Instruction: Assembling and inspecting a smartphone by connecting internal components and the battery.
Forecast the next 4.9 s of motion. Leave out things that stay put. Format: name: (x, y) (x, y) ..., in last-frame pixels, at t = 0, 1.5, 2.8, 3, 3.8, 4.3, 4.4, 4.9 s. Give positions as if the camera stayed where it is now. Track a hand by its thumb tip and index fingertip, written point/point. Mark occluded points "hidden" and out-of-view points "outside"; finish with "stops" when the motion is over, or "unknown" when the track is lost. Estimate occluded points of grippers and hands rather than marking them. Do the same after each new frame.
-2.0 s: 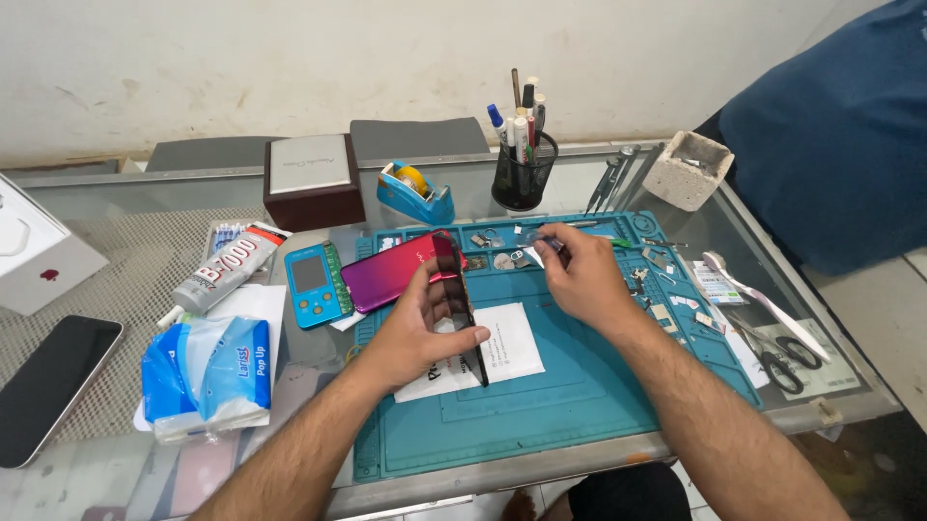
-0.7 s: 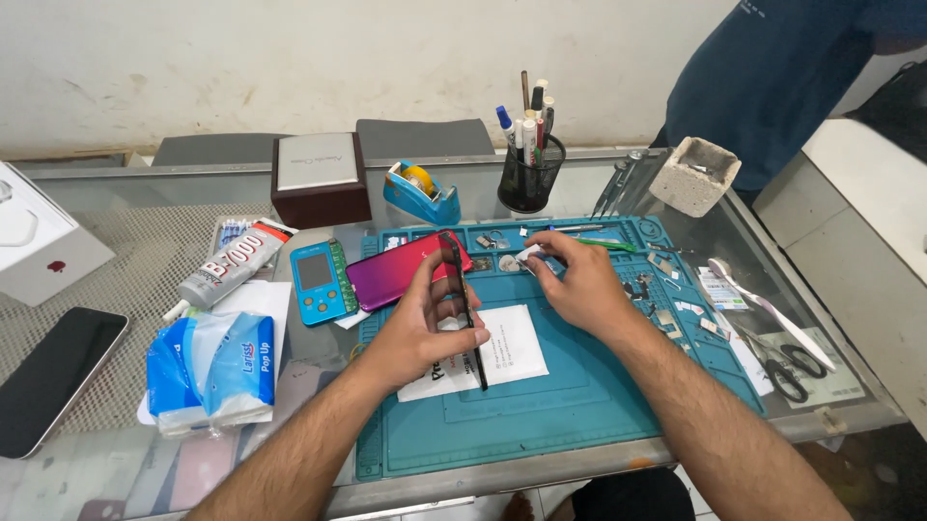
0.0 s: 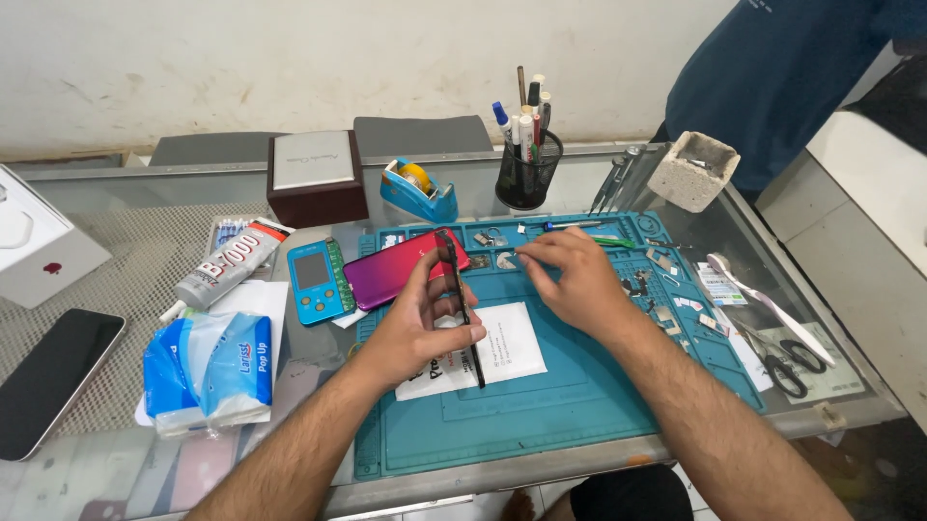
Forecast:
opened smartphone with exposed battery: (461, 308) (459, 309) (451, 314) (438, 304) (389, 288) (416, 292) (420, 293) (429, 298)
left hand: (481, 336)/(456, 257) (484, 342)/(461, 258) (469, 342)/(451, 254) (450, 329)/(442, 252) (412, 245)/(424, 295) (429, 334)/(434, 258) (432, 333)/(436, 258) (441, 330)/(442, 257)
right hand: (527, 257)/(518, 249) (529, 254)/(531, 274) (529, 275)/(509, 260) (526, 268)/(507, 256) (534, 271)/(513, 262) stops

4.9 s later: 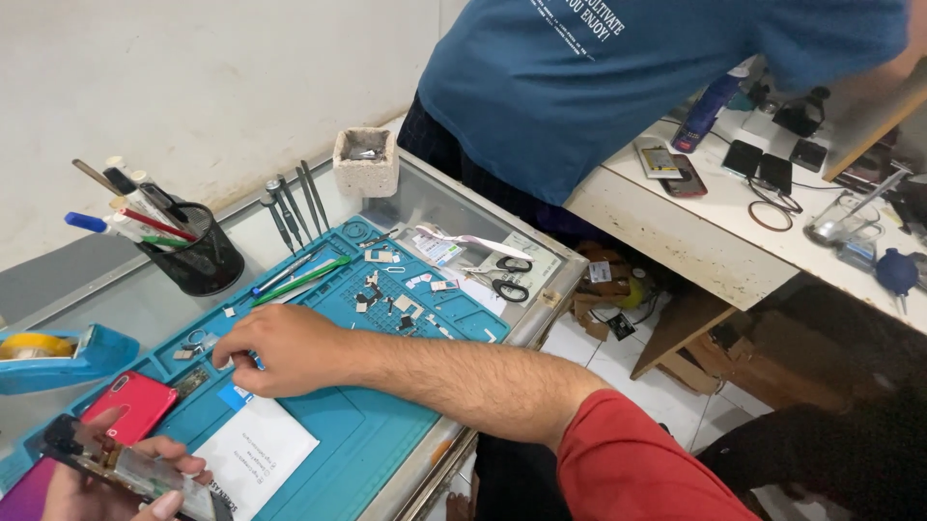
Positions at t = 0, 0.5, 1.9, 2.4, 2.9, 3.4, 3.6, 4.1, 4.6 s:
opened smartphone with exposed battery: (138, 470) (156, 465) (135, 477) (145, 470) (147, 471) (148, 467) (152, 465) stops
tiny thin phone button piece: hidden hidden hidden hidden hidden (285, 373) (285, 373) (285, 373) (249, 355)
left hand: (179, 490)/(129, 413) (191, 477)/(128, 399) (168, 488)/(102, 415) (170, 488)/(106, 417) (169, 489)/(105, 416) (168, 487)/(107, 415) (169, 485)/(110, 415) stops
right hand: (243, 365)/(222, 369) (240, 361)/(213, 363) (243, 394)/(198, 390) (273, 380)/(255, 381) (275, 354)/(265, 354) (331, 328)/(318, 327) (347, 333)/(329, 334) (340, 337)/(326, 330) (254, 352)/(230, 350)

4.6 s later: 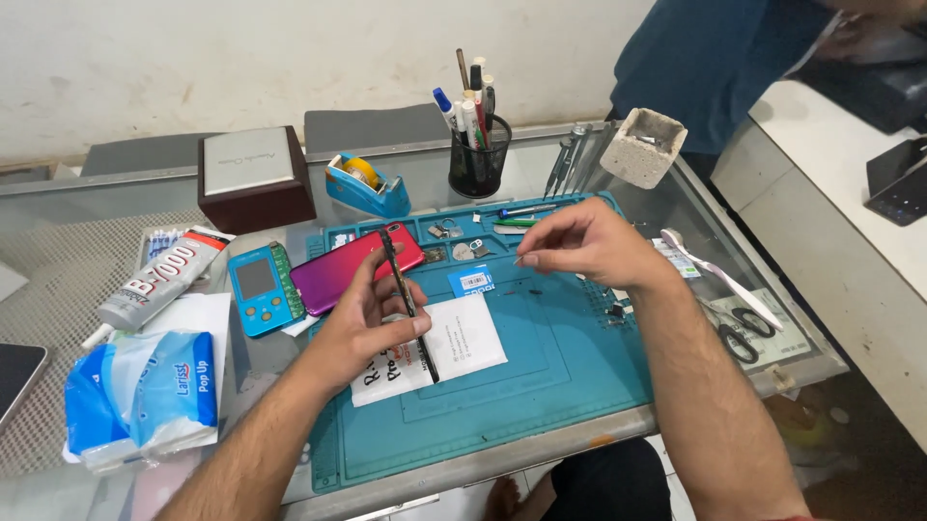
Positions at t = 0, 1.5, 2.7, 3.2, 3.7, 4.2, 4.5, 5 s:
opened smartphone with exposed battery: (410, 304) (403, 295) (412, 296) (406, 323) (409, 327) (408, 323) (408, 316) (411, 300)
tiny thin phone button piece: (517, 260) (483, 249) (479, 268) (488, 229) (481, 239) (480, 242) (480, 245) (484, 252)
left hand: (420, 325)/(397, 250) (431, 328)/(391, 231) (427, 322)/(406, 249) (411, 319)/(437, 316) (416, 331)/(440, 325) (413, 330)/(437, 321) (402, 295)/(438, 302) (394, 266)/(431, 278)
right hand: (525, 260)/(513, 248) (493, 253)/(491, 238) (487, 266)/(475, 262) (496, 236)/(487, 220) (495, 245)/(481, 233) (491, 248)/(482, 233) (490, 249)/(484, 234) (498, 256)/(485, 247)

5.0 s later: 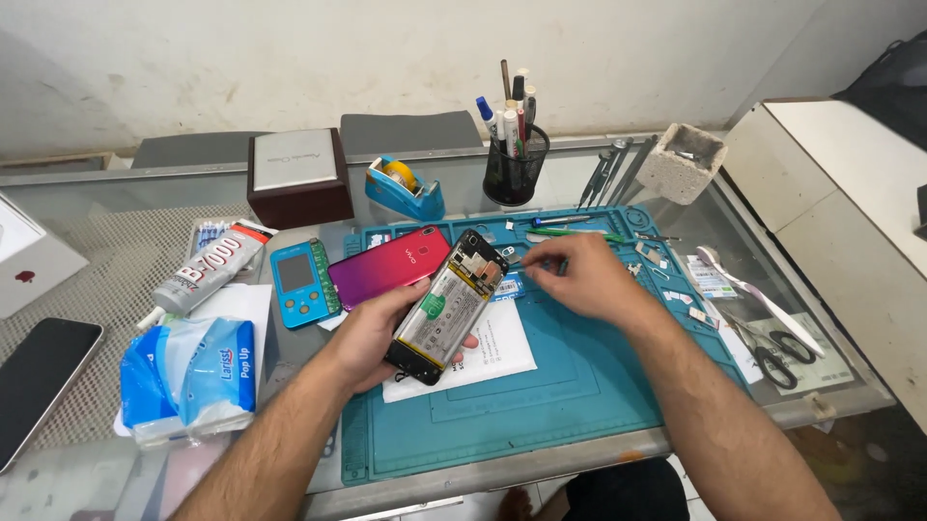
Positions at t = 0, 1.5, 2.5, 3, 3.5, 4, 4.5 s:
opened smartphone with exposed battery: (448, 307) (448, 295) (455, 316) (458, 315) (456, 318) (455, 339) (467, 336)
left hand: (435, 273)/(467, 286) (456, 308)/(425, 239) (497, 347)/(486, 284) (510, 360)/(483, 269) (511, 364)/(446, 246) (504, 358)/(440, 248) (501, 355)/(461, 253)
right hand: (533, 268)/(521, 258) (469, 361)/(452, 251) (479, 366)/(449, 314) (473, 377)/(447, 305) (506, 435)/(495, 301) (445, 422)/(444, 326) (444, 407)/(452, 310)

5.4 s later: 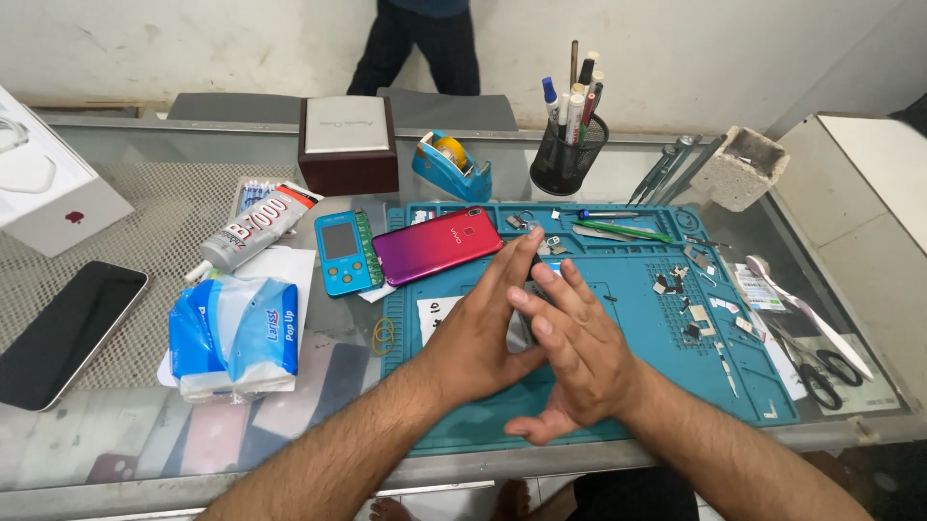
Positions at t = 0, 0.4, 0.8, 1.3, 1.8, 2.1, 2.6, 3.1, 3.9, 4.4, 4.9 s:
opened smartphone with exposed battery: (524, 321) (525, 318) (528, 319) (530, 317) (533, 321) (535, 318) (535, 317) (539, 311) (541, 310) (527, 293) (504, 278)
left hand: (559, 343)/(534, 237) (561, 342)/(538, 237) (564, 347)/(541, 241) (564, 351)/(542, 242) (564, 350)/(544, 242) (562, 344)/(545, 242) (562, 344)/(547, 240) (568, 348)/(544, 238) (562, 347)/(546, 238) (544, 339)/(533, 233) (524, 341)/(507, 221)
right hand: (509, 434)/(539, 324) (514, 438)/(544, 326) (519, 440)/(549, 328) (534, 451)/(554, 326) (544, 457)/(563, 333) (545, 457)/(565, 332) (546, 455)/(563, 331) (556, 450)/(577, 324) (559, 450)/(581, 324) (531, 404)/(578, 314) (523, 315)/(523, 309)

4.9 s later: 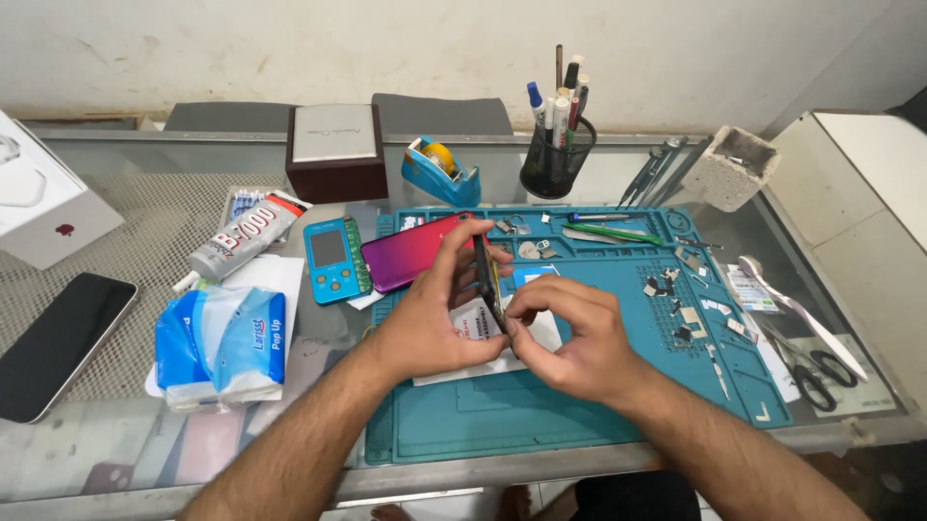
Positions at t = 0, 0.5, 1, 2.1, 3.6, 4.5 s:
opened smartphone with exposed battery: (488, 282) (483, 278) (482, 277) (480, 276) (498, 302) (489, 338)
left hand: (510, 345)/(490, 225) (506, 340)/(482, 216) (505, 338)/(479, 214) (511, 330)/(469, 212) (417, 259)/(413, 182) (435, 274)/(420, 222)
right hand: (508, 319)/(507, 314) (510, 316)/(507, 318) (510, 312)/(506, 316) (516, 335)/(500, 264) (523, 347)/(499, 271) (518, 379)/(483, 305)

